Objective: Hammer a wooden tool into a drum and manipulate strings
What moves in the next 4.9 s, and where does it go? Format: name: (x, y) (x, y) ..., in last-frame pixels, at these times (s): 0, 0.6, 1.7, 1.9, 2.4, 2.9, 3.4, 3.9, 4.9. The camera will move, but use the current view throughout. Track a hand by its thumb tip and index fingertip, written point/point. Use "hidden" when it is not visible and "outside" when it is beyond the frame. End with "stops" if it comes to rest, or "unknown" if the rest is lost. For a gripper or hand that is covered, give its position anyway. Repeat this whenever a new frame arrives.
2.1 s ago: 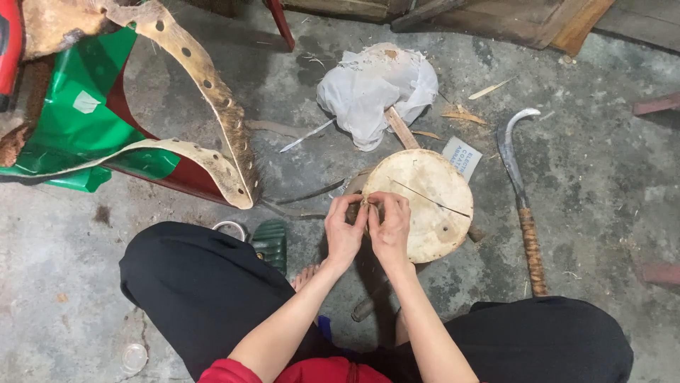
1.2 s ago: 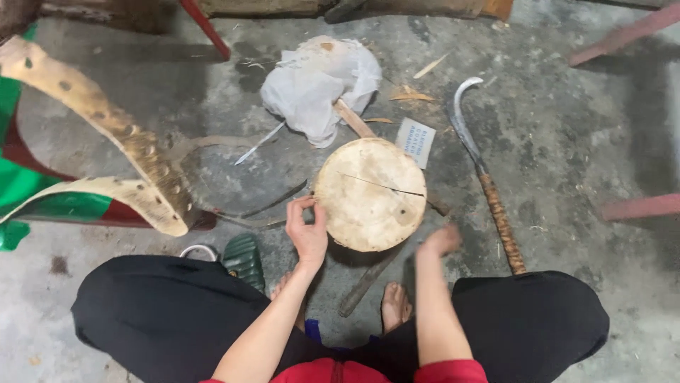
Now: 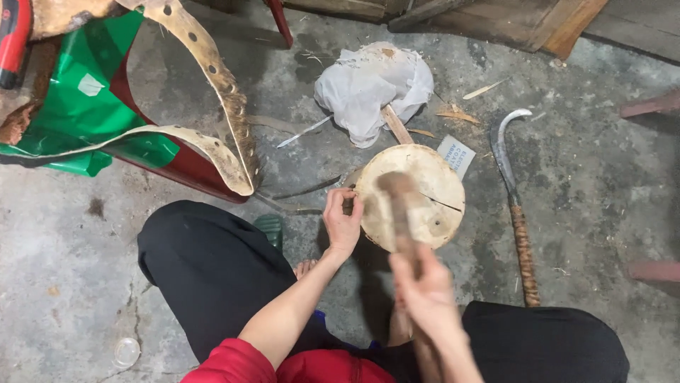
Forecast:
wooden-handled claw hammer: (410, 261) (389, 256) (396, 255) (392, 257) (411, 261) (404, 260) (429, 258) (439, 257) (423, 258)
left hand: (357, 198)/(355, 198) (358, 200)/(355, 199) (360, 197)/(358, 198) (359, 198)/(357, 197) (362, 197)/(355, 190) (364, 196)/(357, 189) (366, 196)/(359, 188) (378, 198)/(360, 183) (367, 198)/(360, 184)
right hand: (400, 257)/(401, 247) (377, 257)/(380, 255) (383, 255)/(384, 252) (376, 251)/(379, 249) (397, 256)/(397, 255) (388, 255)/(389, 253) (414, 250)/(414, 250) (423, 246)/(423, 243) (407, 251)/(409, 255)

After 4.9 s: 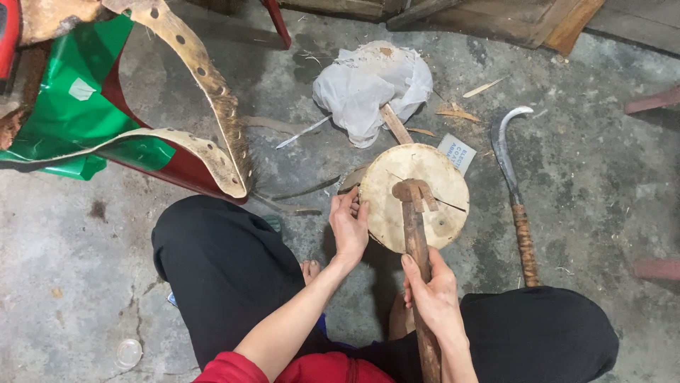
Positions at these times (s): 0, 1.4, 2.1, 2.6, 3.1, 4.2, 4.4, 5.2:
wooden-handled claw hammer: (419, 266) (389, 266) (380, 260) (402, 254) (482, 259) (356, 254) (364, 252) (381, 253)
right hand: (404, 258)/(406, 262) (378, 260)/(380, 261) (374, 255)/(376, 256) (392, 255)/(394, 256) (460, 256)/(459, 253) (366, 252)/(364, 254) (372, 251)/(370, 254) (377, 250)/(373, 250)

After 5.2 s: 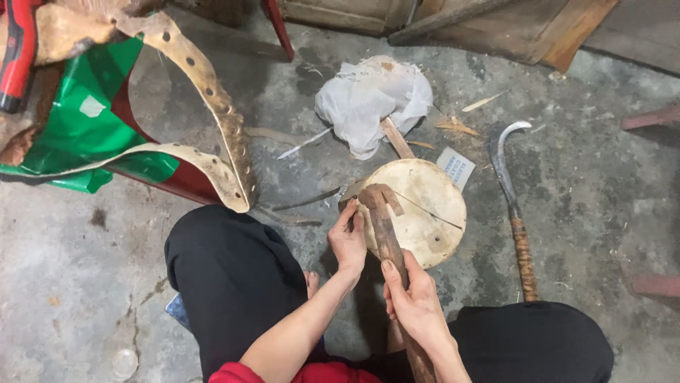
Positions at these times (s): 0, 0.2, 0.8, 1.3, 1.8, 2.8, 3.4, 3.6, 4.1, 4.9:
wooden-handled claw hammer: (394, 270) (434, 267) (425, 290) (406, 291) (400, 287) (394, 293) stops
right hand: (385, 263)/(380, 263) (425, 256)/(420, 256) (451, 252)/(461, 257) (430, 246)/(448, 254) (425, 252)/(446, 260) (540, 237)/(554, 231) (375, 205)/(376, 200) (374, 207)/(376, 202) (377, 208)/(380, 202) (371, 207)/(370, 205)

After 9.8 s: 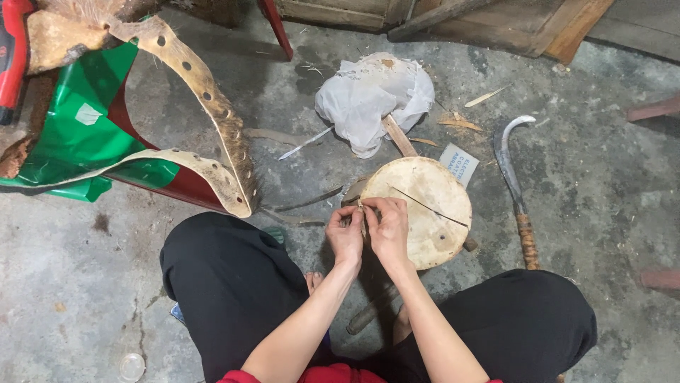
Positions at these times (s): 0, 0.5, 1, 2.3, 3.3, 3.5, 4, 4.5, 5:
wooden-handled claw hammer: (386, 296) (386, 296) (402, 286) (428, 279) (384, 278) (384, 279) (390, 277) (391, 274) (419, 267)
right hand: (366, 208)/(362, 204) (509, 208)/(511, 203) (419, 260)/(436, 263) (416, 278)/(421, 278) (370, 273)/(377, 279) (370, 274)/(377, 281) (379, 272)/(383, 283) (377, 269)/(383, 281) (413, 259)/(411, 259)

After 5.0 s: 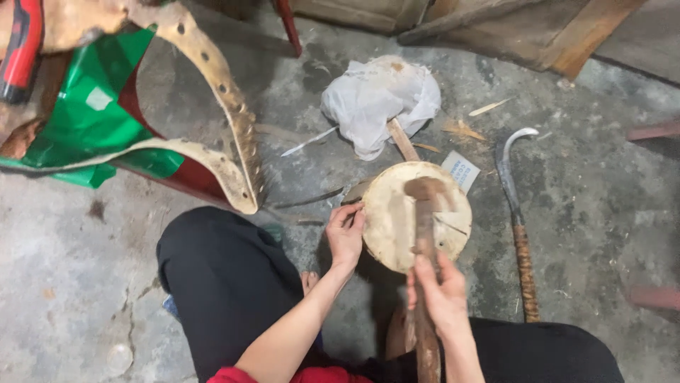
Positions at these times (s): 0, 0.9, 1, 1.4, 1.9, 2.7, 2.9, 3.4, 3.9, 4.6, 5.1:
wooden-handled claw hammer: (425, 268) (399, 296) stops
left hand: (361, 213)/(362, 207) (367, 208)/(364, 200) (367, 208)/(364, 200) (367, 210)/(365, 201) (369, 209)/(366, 203) (368, 209)/(366, 203) (369, 210)/(367, 204) (368, 210)/(365, 205) (368, 210)/(365, 204) (368, 210)/(357, 198) (379, 215)/(362, 188)
right hand: (418, 260)/(415, 259) (422, 255)/(440, 259) (419, 255)/(439, 260) (487, 240)/(490, 234) (482, 222)/(475, 207) (481, 226)/(478, 210) (493, 237)/(482, 220) (482, 229)/(477, 219) (476, 232)/(468, 228) (474, 225)/(469, 219) (470, 223)/(465, 219)

